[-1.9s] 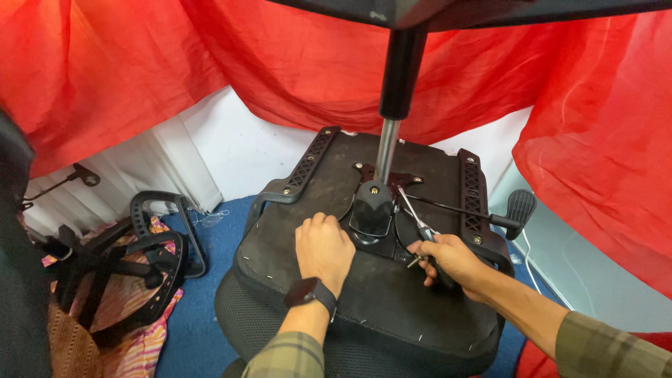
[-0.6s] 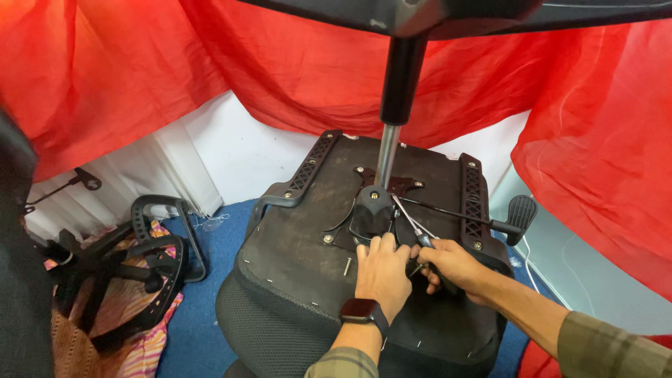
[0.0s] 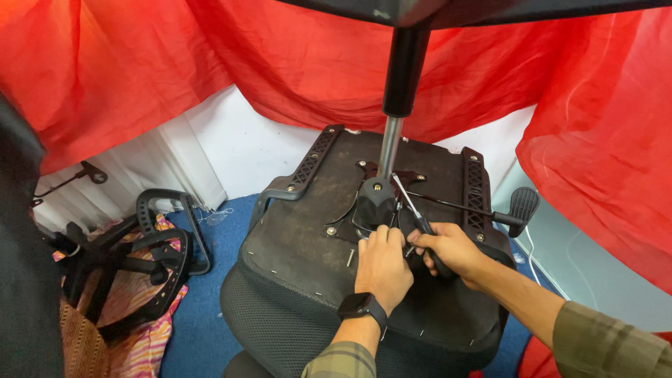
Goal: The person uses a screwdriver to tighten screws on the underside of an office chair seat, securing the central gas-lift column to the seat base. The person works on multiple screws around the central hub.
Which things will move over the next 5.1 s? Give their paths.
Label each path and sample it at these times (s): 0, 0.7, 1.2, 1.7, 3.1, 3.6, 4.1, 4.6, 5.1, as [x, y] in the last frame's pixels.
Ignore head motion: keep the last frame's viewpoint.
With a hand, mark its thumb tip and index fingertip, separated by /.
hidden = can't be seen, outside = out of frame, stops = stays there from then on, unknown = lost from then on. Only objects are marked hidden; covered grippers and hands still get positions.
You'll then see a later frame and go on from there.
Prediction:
black-handled screwdriver: [422, 226] [421, 232] [458, 209] [447, 204] [434, 198] stops
silver-collared screwdriver: [422, 222] [427, 224] [451, 239] stops
left hand: [399, 257]/[403, 246] [413, 251]/[406, 247] [413, 254]/[412, 246] [414, 256]/[412, 244] [413, 250]/[410, 246] stops
right hand: [416, 239]/[412, 243] [405, 243]/[414, 249] [465, 222]/[467, 199] [444, 186]/[462, 169] [427, 178]/[427, 152] [420, 171]/[419, 145] [425, 174]/[427, 156] [423, 177]/[438, 159] [425, 180]/[448, 167]

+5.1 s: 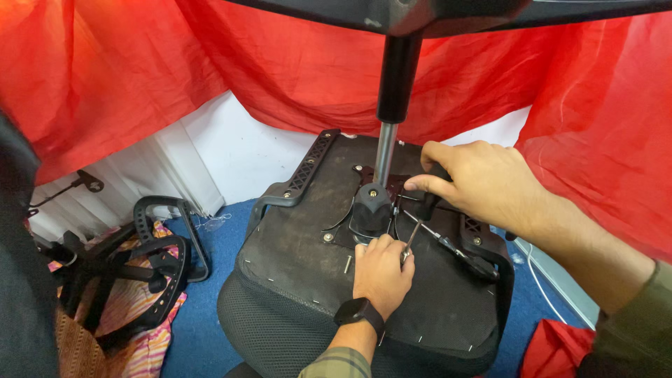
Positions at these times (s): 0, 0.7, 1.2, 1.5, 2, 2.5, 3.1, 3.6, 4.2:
left hand: [411, 256]/[406, 252] [410, 259]/[406, 250] [401, 261]/[405, 250] stops
right hand: [420, 187]/[443, 174] [418, 172]/[420, 153] [427, 185]/[426, 162] [417, 174]/[426, 154] [411, 177]/[413, 159] [418, 181]/[435, 165] [422, 186]/[444, 179] [418, 170]/[437, 166] [422, 176]/[429, 159]

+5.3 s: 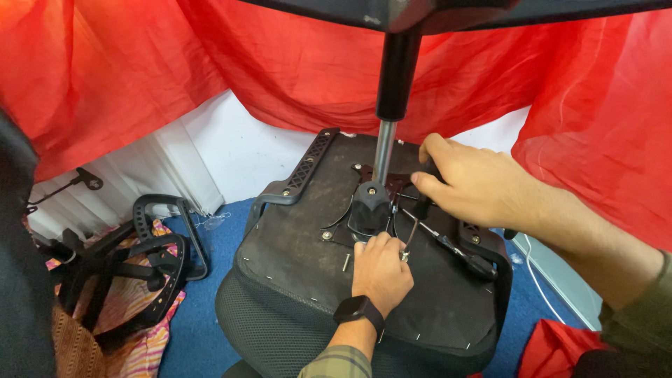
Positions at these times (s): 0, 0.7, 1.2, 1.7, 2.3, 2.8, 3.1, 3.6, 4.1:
right hand: [417, 179]/[430, 162] [422, 187]/[440, 171] [427, 177]/[447, 166] [429, 189]/[448, 174] [416, 193]/[432, 169] [414, 186]/[426, 168] [418, 184]/[437, 171] [424, 191]/[421, 168] [417, 186]/[432, 172]

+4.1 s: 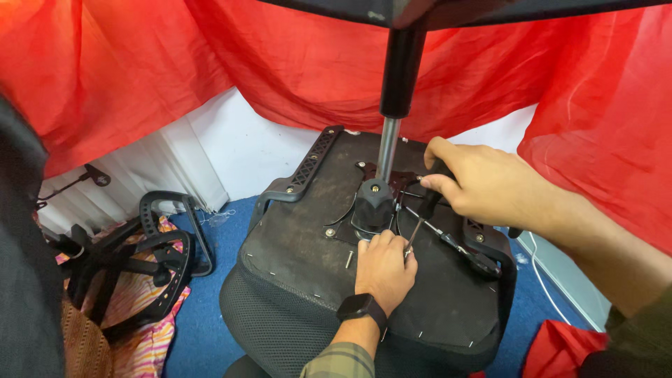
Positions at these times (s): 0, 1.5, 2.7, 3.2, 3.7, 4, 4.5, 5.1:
right hand: [421, 181]/[436, 167] [414, 182]/[430, 166] [412, 168]/[420, 152] [419, 170]/[420, 155] [413, 172]/[416, 156] [426, 173]/[439, 174] [431, 177]/[433, 161] [448, 181]/[450, 166]

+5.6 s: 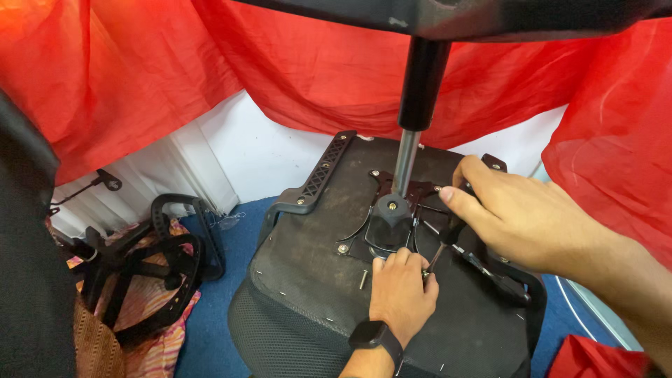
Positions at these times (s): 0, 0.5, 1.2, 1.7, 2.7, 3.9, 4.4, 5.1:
right hand: [453, 194]/[471, 193] [464, 195]/[476, 194] [460, 192]/[466, 168] [455, 193]/[465, 170] [458, 187]/[468, 166] [454, 192]/[456, 181] [452, 205]/[450, 178] [456, 178]/[466, 177]

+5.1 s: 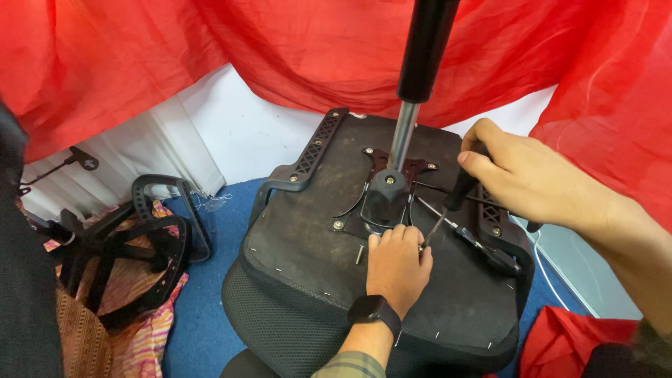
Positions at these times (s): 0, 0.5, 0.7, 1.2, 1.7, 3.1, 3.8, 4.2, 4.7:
black-handled screwdriver: [456, 196] [450, 202] [454, 200] [450, 203] stops
left hand: [428, 250]/[421, 243] [428, 250]/[421, 242] [427, 249]/[420, 243] [428, 249]/[421, 240] [426, 250]/[418, 242] [425, 251]/[418, 242] [415, 250]/[422, 238] [409, 248]/[420, 232] [420, 251]/[425, 238]
right hand: [460, 154]/[469, 154] [440, 174]/[463, 159] [466, 162]/[479, 160] [446, 172]/[475, 170] [452, 176]/[479, 177] [462, 170]/[461, 158] [441, 181]/[473, 178] [446, 175]/[460, 164] [442, 174]/[455, 159]

